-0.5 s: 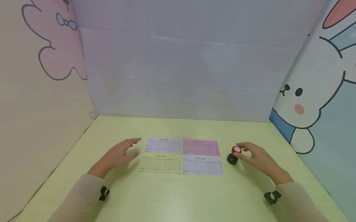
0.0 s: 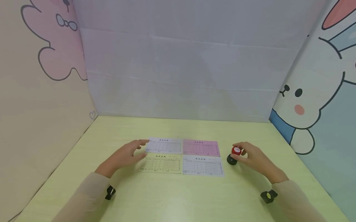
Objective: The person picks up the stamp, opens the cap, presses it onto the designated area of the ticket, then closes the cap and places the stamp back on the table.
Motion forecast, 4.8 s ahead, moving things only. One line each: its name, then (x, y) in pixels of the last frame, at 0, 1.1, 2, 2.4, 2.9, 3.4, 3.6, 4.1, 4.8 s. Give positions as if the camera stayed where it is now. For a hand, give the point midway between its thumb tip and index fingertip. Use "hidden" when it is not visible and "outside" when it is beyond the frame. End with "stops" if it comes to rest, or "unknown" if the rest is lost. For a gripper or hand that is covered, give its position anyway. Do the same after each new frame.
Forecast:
red-handled stamp with black base: (235, 155) (232, 153) (216, 152) (209, 153) (203, 153) stops
round black stamp cap: (231, 162) (226, 159) (208, 154) (200, 154) (192, 154) (189, 152) stops
left hand: (147, 148) (166, 151) (181, 154) (186, 153) (190, 153) stops
right hand: (232, 151) (232, 148) (221, 149) (215, 152) (207, 154) (204, 154) (203, 152) stops

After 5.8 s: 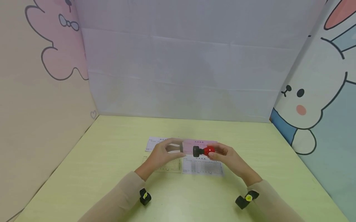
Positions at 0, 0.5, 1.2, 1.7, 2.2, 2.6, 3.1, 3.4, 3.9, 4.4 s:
red-handled stamp with black base: (204, 151) (205, 151) (207, 152) (209, 152) (210, 152) (210, 152) (210, 153) (209, 153) (211, 155) (212, 155)
round black stamp cap: (181, 147) (166, 144) (139, 140) (132, 147) (130, 154) (128, 157) stops
left hand: (183, 148) (167, 145) (139, 141) (132, 147) (131, 154) (129, 157) (128, 159) (128, 158) (130, 154) (142, 141)

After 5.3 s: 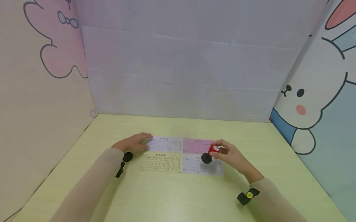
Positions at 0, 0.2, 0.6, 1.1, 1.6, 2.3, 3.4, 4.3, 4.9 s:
red-handled stamp with black base: (210, 154) (210, 154) (207, 152) (199, 149) (191, 144) (177, 140) (173, 143) stops
right hand: (209, 150) (208, 150) (205, 148) (198, 145) (189, 140) (174, 136) (170, 138) stops

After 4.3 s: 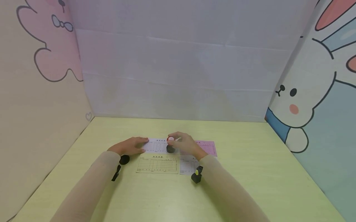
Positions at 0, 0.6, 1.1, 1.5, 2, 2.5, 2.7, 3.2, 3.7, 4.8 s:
red-handled stamp with black base: (171, 144) (170, 145) (170, 144) (170, 144) (170, 144) (170, 144) (171, 144) (175, 141) (181, 140) (198, 140)
right hand: (167, 139) (166, 140) (166, 139) (166, 139) (166, 139) (166, 139) (167, 139) (172, 135) (178, 135) (196, 135)

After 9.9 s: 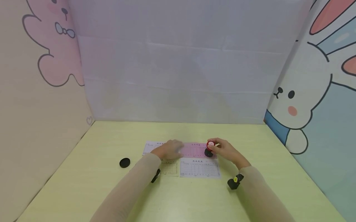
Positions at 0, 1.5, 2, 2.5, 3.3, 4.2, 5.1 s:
red-handled stamp with black base: (210, 149) (211, 147) (210, 146) (210, 145) (208, 148) (199, 152) (174, 160)
left hand: (183, 150) (183, 150) (184, 150) (180, 148) (155, 159) (144, 167) (144, 167)

